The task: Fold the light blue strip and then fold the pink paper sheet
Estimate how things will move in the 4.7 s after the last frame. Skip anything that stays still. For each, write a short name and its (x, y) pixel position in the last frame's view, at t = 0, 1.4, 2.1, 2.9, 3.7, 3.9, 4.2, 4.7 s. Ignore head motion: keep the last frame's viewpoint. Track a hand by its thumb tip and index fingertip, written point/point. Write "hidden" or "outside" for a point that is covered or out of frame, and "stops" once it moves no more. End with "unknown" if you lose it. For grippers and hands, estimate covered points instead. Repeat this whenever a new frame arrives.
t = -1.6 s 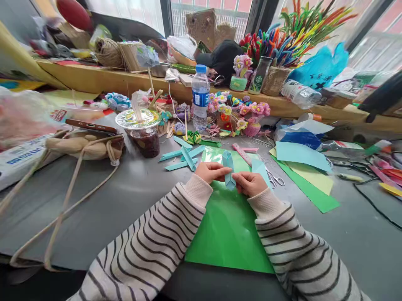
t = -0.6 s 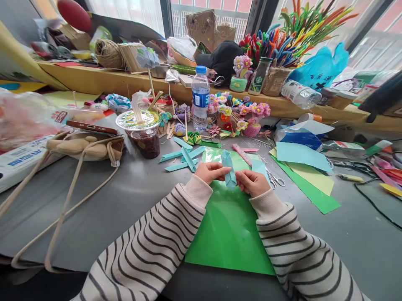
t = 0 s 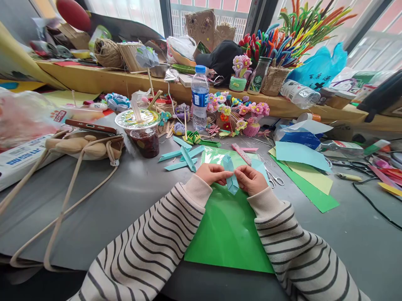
light blue folded paper strip with pointed ends: (230, 175) (226, 169) (225, 169) (223, 168) (232, 183) stops
left hand: (236, 175)/(226, 179) (230, 167)/(223, 176) (229, 167)/(222, 176) (226, 165)/(220, 173) (237, 182)/(223, 185) (237, 180)/(219, 184) (238, 181)/(221, 187) (238, 183)/(227, 190)
right hand: (235, 170)/(236, 174) (230, 173)/(232, 184) (229, 174)/(232, 184) (230, 174)/(233, 182) (235, 168)/(239, 176) (233, 169)/(238, 176) (232, 167)/(239, 178) (239, 164)/(243, 176)

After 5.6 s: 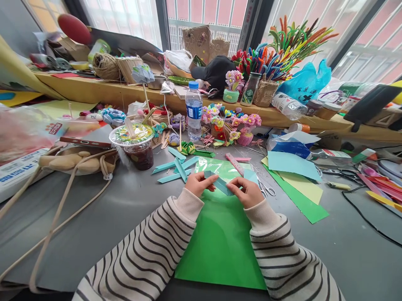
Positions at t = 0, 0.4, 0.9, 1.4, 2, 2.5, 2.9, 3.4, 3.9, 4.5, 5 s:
left hand: (220, 176)/(216, 180) (220, 176)/(216, 179) (222, 179)/(217, 179) (223, 179)/(221, 181) (222, 183)/(218, 180) (220, 179)/(214, 176) (220, 176)/(216, 174) (218, 175)/(219, 173) (216, 175)/(218, 175) (222, 181)/(223, 178) (221, 179)/(224, 176)
right hand: (228, 184)/(229, 189) (233, 180)/(233, 184) (227, 182)/(228, 183) (229, 184)/(225, 180) (229, 187)/(230, 186) (230, 185)/(232, 186) (228, 186)/(229, 190) (233, 186)/(232, 187) (231, 186)/(231, 190) (228, 186)/(225, 190) (227, 186)/(223, 189)

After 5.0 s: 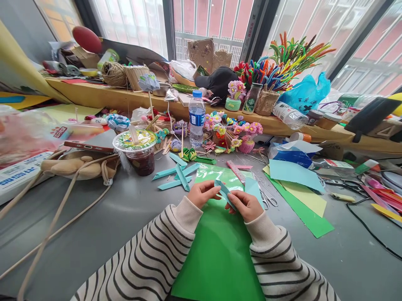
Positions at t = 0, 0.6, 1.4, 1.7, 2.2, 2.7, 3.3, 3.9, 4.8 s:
light blue folded paper strip with pointed ends: (225, 193) (224, 206) (220, 215) (217, 217) (218, 213) (217, 217) (217, 216) (217, 216) (231, 192)
left hand: (223, 188)/(226, 184) (226, 191)/(221, 193) (228, 195)/(227, 200) (229, 197)/(227, 204) (233, 205)/(229, 210) (235, 212)/(229, 215) (234, 208)/(228, 214) (234, 208)/(227, 212) (222, 185)/(221, 186)
right hand: (229, 195)/(224, 198) (229, 193)/(229, 194) (234, 195)/(230, 197) (232, 197)/(231, 199) (235, 194)/(233, 197) (236, 193)/(239, 207) (233, 195)/(236, 207) (232, 196)/(235, 207) (230, 196)/(228, 200)

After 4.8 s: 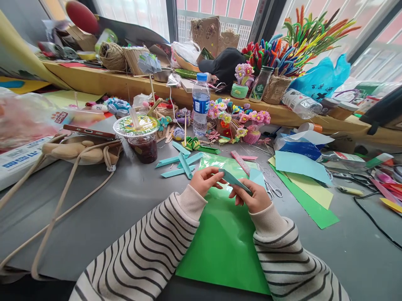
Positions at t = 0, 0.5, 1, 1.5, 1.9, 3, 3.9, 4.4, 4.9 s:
light blue folded paper strip with pointed ends: (235, 181) (233, 181) (232, 182) (233, 183) (231, 182) (227, 178) (221, 177) (222, 179) (224, 177)
left hand: (225, 174)/(225, 175) (224, 173)/(223, 172) (223, 170)/(226, 172) (225, 174)/(223, 172) (223, 171)/(223, 172) (226, 177)/(220, 170) (230, 181)/(225, 180) (227, 176)/(223, 178) (228, 175)/(229, 175)
right hand: (234, 185)/(231, 189) (237, 184)/(231, 175) (243, 189)/(229, 176) (233, 188)/(228, 175) (233, 187)/(229, 180) (236, 184)/(237, 189) (232, 187)/(229, 187) (230, 186)/(229, 191) (232, 185)/(229, 193)

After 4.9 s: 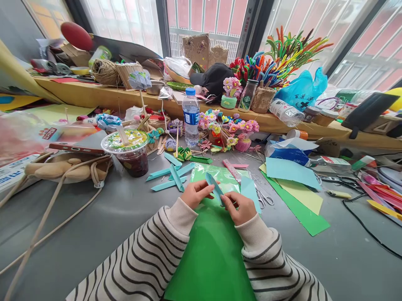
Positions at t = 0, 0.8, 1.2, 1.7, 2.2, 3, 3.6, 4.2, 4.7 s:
light blue folded paper strip with pointed ends: (215, 188) (188, 166) stops
light blue rectangular paper piece: hidden (247, 188) (230, 202) (226, 209) (227, 199) (225, 190) (219, 194) (229, 210) (226, 208)
left hand: (219, 187)/(221, 186) (186, 166)/(184, 162) (192, 172)/(194, 166) (219, 207)/(218, 191) (219, 185)/(215, 185) (217, 179)/(222, 188) (221, 186)/(221, 189) (230, 200)/(234, 199) (228, 197)/(228, 196)
right hand: (224, 196)/(222, 204) (236, 197)/(241, 185) (236, 204)/(224, 198) (224, 208)/(230, 195) (232, 195)/(235, 195) (237, 197)/(226, 185) (224, 204)/(222, 187) (228, 191)/(221, 189) (226, 192)/(218, 186)

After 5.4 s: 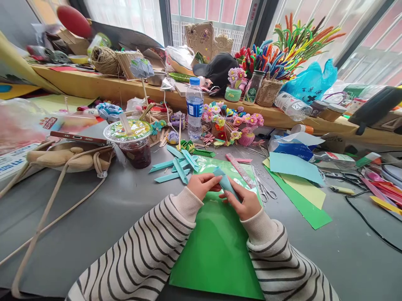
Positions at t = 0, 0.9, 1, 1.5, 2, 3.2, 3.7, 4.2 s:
light blue rectangular paper piece: (227, 185) (231, 205) (231, 206) (230, 208) (227, 203) (229, 200) stops
left hand: (225, 178)/(222, 183) (233, 191)/(230, 195) (233, 191)/(231, 196) (234, 194)/(232, 196) (235, 201)/(243, 203) (240, 203)/(246, 200) (238, 193)/(238, 210) (237, 193)/(238, 210)
right hand: (226, 193)/(223, 175) (233, 185)/(232, 179) (233, 184)/(233, 176) (235, 184)/(236, 184) (238, 181)/(239, 182) (246, 184)/(244, 186) (244, 180)/(245, 183) (243, 180)/(244, 182)

